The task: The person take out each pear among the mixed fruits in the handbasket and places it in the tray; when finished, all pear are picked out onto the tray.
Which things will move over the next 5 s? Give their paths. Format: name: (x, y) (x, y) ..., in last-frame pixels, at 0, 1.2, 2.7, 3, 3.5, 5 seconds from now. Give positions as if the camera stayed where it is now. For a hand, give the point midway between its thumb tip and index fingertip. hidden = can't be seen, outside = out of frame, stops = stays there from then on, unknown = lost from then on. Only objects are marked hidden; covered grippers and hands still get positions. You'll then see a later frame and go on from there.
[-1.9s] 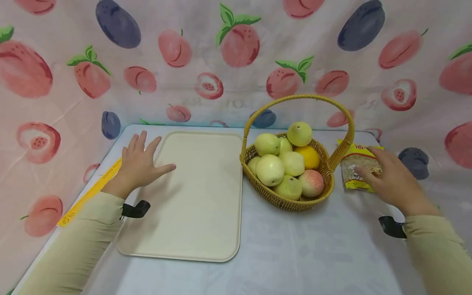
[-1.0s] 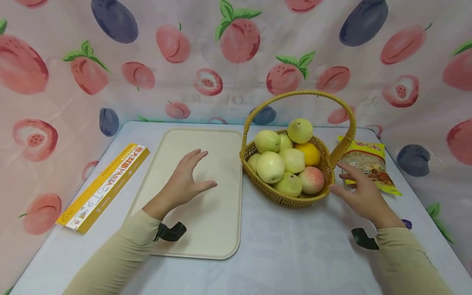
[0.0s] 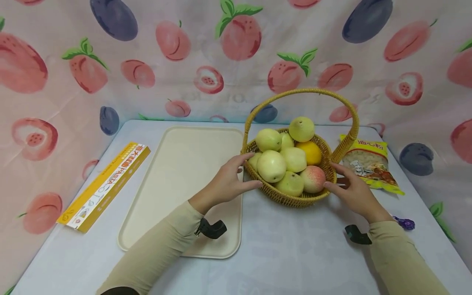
pale yellow pear: (271, 166) (273, 165) (279, 172) (277, 172) (258, 172) (198, 153)
left hand: (259, 168) (279, 157) (285, 166) (283, 167) (264, 168) (202, 150)

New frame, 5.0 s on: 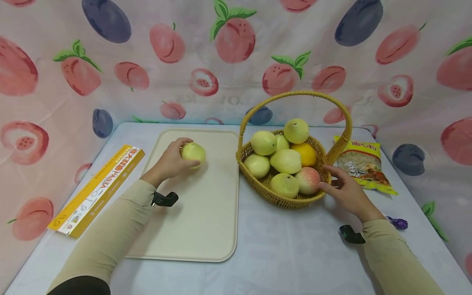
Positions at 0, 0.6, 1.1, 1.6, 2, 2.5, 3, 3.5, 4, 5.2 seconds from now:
pale yellow pear: (193, 155) (174, 140) (171, 136) (170, 135) (168, 133) (166, 132) stops
left hand: (197, 152) (178, 135) (173, 131) (171, 129) (168, 127) (165, 126) unknown

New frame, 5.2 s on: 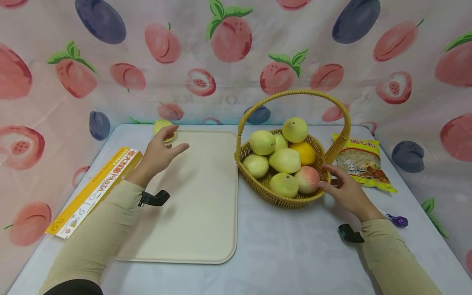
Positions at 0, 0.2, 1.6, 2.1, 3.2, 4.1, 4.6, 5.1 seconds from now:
left hand: (185, 135) (195, 144) (266, 179) (281, 177) (292, 181) (294, 182) (295, 182) (293, 177)

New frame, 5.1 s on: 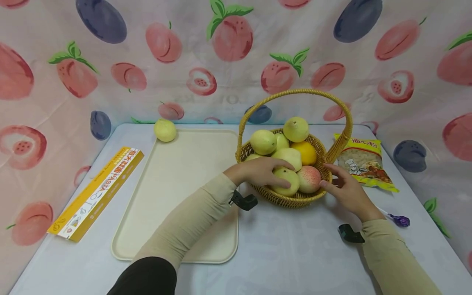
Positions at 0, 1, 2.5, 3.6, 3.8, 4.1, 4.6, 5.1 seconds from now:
yellow-green pear: (285, 182) (263, 171) (232, 171) (193, 140) (193, 138) (190, 137) stops
left hand: (294, 177) (272, 165) (238, 170) (197, 136) (196, 134) (194, 133) (191, 132) (189, 131)

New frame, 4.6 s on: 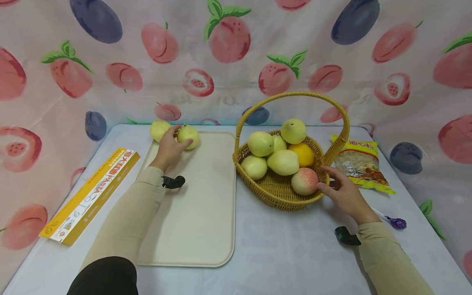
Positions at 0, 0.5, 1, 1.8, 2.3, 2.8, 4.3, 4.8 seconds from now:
left hand: (188, 133) (186, 132) (183, 129) (183, 127) (183, 127) (182, 127) (230, 154) (255, 168)

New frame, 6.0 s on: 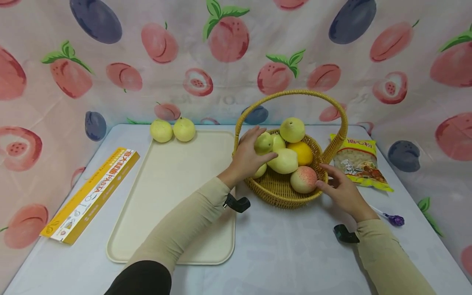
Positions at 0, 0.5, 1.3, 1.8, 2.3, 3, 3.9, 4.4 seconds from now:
yellow-green pear: (260, 143) (261, 141) (264, 141) (269, 143) (275, 151) (274, 155) (252, 164) (227, 160)
left hand: (272, 141) (272, 139) (272, 137) (277, 138) (283, 142) (282, 153) (257, 161) (231, 157)

